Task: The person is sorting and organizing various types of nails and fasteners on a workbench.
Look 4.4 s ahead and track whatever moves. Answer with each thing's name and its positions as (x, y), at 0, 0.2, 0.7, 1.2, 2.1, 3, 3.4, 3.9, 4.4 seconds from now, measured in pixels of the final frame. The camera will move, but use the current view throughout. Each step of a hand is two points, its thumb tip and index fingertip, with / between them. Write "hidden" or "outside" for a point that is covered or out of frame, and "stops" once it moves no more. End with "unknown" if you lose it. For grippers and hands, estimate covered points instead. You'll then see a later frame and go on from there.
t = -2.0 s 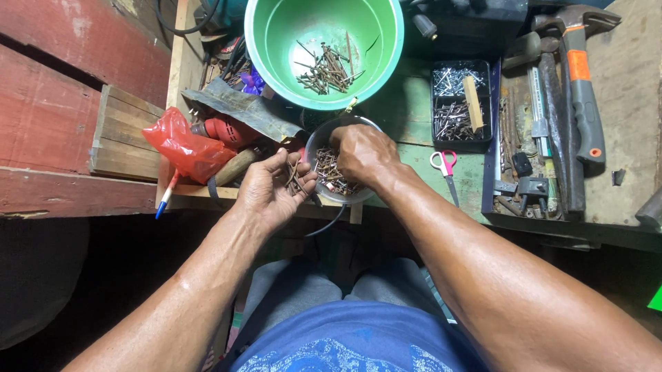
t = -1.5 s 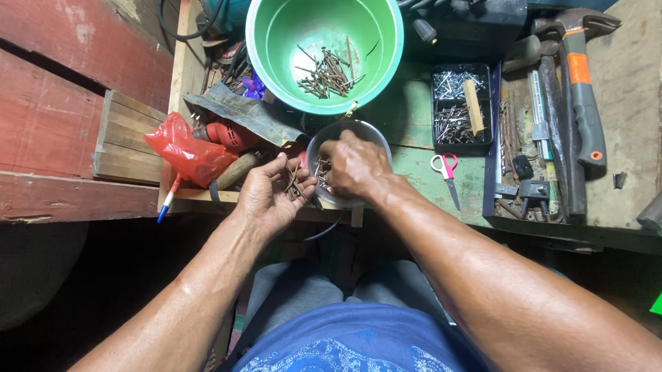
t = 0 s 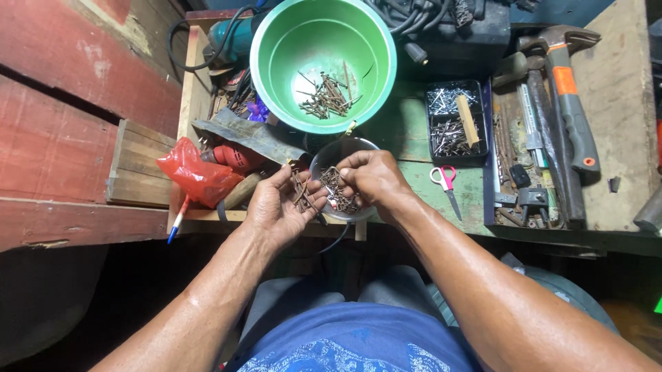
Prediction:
bunch of long rusty nails: (302, 193) (309, 187) (297, 109) hidden hidden hidden hidden hidden hidden
left hand: (285, 165)/(306, 174) (286, 161)/(314, 166) (289, 80)/(304, 92) (295, 155)/(303, 155) (318, 184)/(307, 185) (319, 179)/(312, 182) (318, 178)/(310, 178) (317, 182)/(308, 177) (317, 185)/(305, 182)
right hand: (342, 169)/(338, 174) (316, 170)/(314, 175) (355, 170)/(357, 170) (339, 207)/(342, 167) (352, 203)/(341, 191) (350, 172)/(338, 165) (368, 172)/(366, 175) (361, 175)/(357, 176) (369, 175)/(364, 175)

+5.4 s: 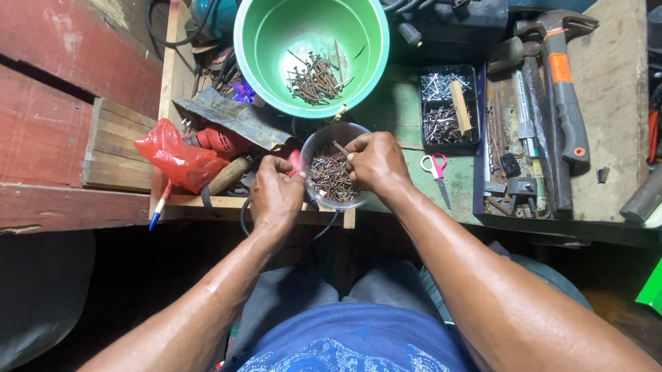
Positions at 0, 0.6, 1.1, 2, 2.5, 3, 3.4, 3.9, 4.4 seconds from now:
bunch of long rusty nails: (341, 150) (304, 182) (303, 184) (301, 179) (301, 179) (294, 180) (302, 169) (285, 185) (294, 189)
left hand: (307, 175)/(291, 171) (295, 160)/(298, 166) (292, 165)/(294, 164) (294, 160)/(297, 157) (296, 163)/(300, 162) (289, 165)/(299, 160) (293, 149)/(305, 153) (276, 160)/(288, 166) (288, 168)/(295, 170)
right hand: (349, 155)/(346, 154) (348, 171)/(332, 166) (338, 177)/(326, 168) (345, 142)/(343, 142) (341, 173)/(333, 168) (341, 160)/(340, 158) (324, 147)/(323, 145) (350, 159)/(347, 155) (337, 192)/(331, 155)

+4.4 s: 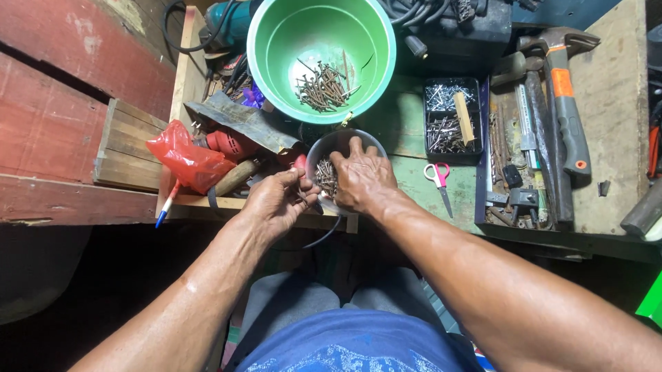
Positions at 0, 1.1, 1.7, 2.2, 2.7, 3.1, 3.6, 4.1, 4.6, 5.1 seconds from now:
bunch of long rusty nails: (300, 192) (296, 197) (295, 197) (299, 183) (296, 180) (297, 186) (293, 183) (297, 178) (301, 175) (283, 183)
left hand: (295, 171)/(302, 174) (296, 174)/(301, 176) (294, 175)/(302, 178) (288, 159)/(306, 168) (281, 159)/(305, 165) (286, 163)/(303, 171) (282, 159)/(302, 167) (286, 153)/(305, 161) (278, 149)/(307, 157) (262, 157)/(287, 167)
right hand: (343, 196)/(337, 161) (358, 165)/(350, 156) (319, 169)/(322, 163) (337, 154)/(333, 155) (352, 159)/(346, 155) (356, 175)/(337, 165) (346, 164)/(341, 158) (346, 159)/(340, 162) (336, 148)/(332, 144) (329, 179)/(328, 170)

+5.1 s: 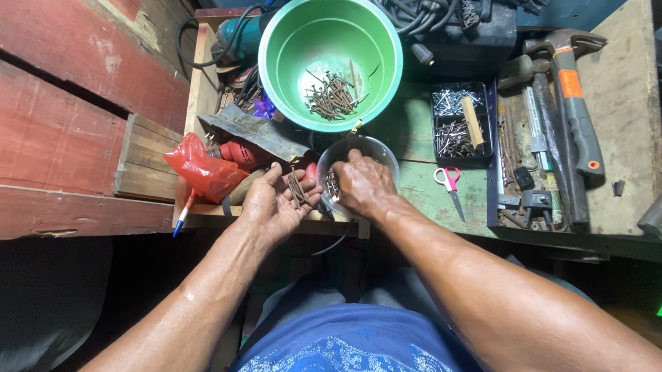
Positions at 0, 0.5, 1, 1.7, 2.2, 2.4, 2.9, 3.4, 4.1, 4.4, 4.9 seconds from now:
bunch of long rusty nails: (296, 189) (305, 190) (303, 189) (305, 189) (304, 189) (305, 190) (305, 190) (305, 190) (312, 189) (306, 196) (307, 196)
left hand: (275, 164)/(300, 173) (288, 164)/(312, 176) (287, 163)/(312, 175) (289, 161)/(312, 173) (288, 162)/(313, 175) (289, 162)/(313, 176) (290, 163)/(314, 176) (291, 162)/(314, 175) (299, 162)/(316, 169) (297, 171)/(310, 176) (296, 168)/(310, 176)
right hand: (341, 184)/(340, 175) (372, 169)/(368, 167) (351, 178)/(349, 178) (351, 190)/(334, 179) (372, 174)/(365, 164) (369, 177)/(362, 159) (370, 177)/(369, 174) (353, 171)/(356, 171) (373, 161)/(365, 160) (369, 184)/(364, 190) (363, 194)/(367, 191)

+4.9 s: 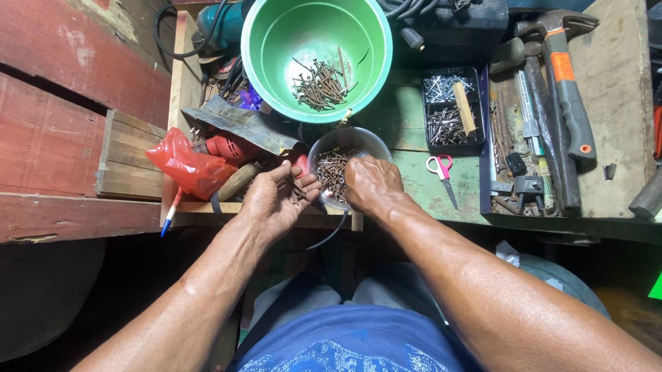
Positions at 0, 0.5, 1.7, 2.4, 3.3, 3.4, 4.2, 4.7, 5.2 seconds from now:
bunch of long rusty nails: (297, 190) (294, 188) (293, 185) (305, 174) (298, 188) (297, 190) (306, 184) (298, 192) (297, 193)
left hand: (285, 162)/(300, 170) (283, 161)/(299, 169) (282, 159)/(298, 167) (281, 149)/(310, 159) (293, 166)/(301, 168) (292, 168)/(300, 169) (295, 160)/(308, 167) (291, 167)/(303, 172) (290, 167)/(301, 174)
right hand: (355, 186)/(358, 183) (363, 177)/(364, 177) (345, 180)/(342, 171) (322, 157)/(316, 143) (351, 169)/(350, 162) (357, 161)/(356, 164) (348, 137)/(343, 140) (351, 166)/(348, 168) (364, 168)/(356, 158)

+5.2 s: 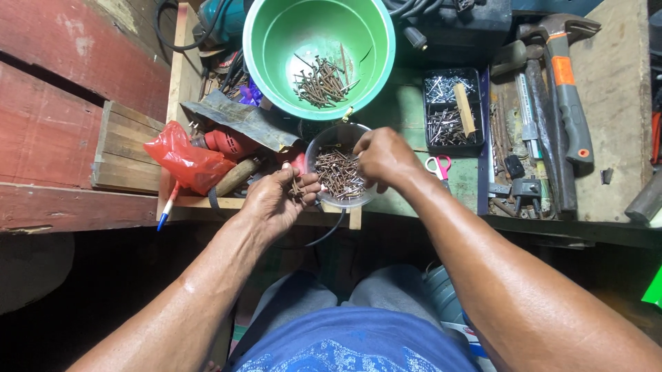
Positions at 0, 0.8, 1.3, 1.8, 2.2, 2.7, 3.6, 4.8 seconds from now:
bunch of long rusty nails: (296, 190) (303, 179) (299, 196) (299, 190) (302, 180) (303, 146) hidden hidden
left hand: (289, 164)/(300, 171) (291, 151)/(309, 163) (300, 174)/(308, 172) (299, 171)/(309, 169) (291, 153)/(310, 160) (296, 124)/(308, 119) (303, 171)/(299, 160) (308, 177)/(305, 169)
right hand: (364, 167)/(356, 157) (321, 159)/(320, 164) (345, 178)/(351, 177) (349, 176)/(352, 175) (344, 167)/(343, 165) (345, 152)/(347, 152) (341, 180)/(342, 152) (347, 160)/(348, 163)

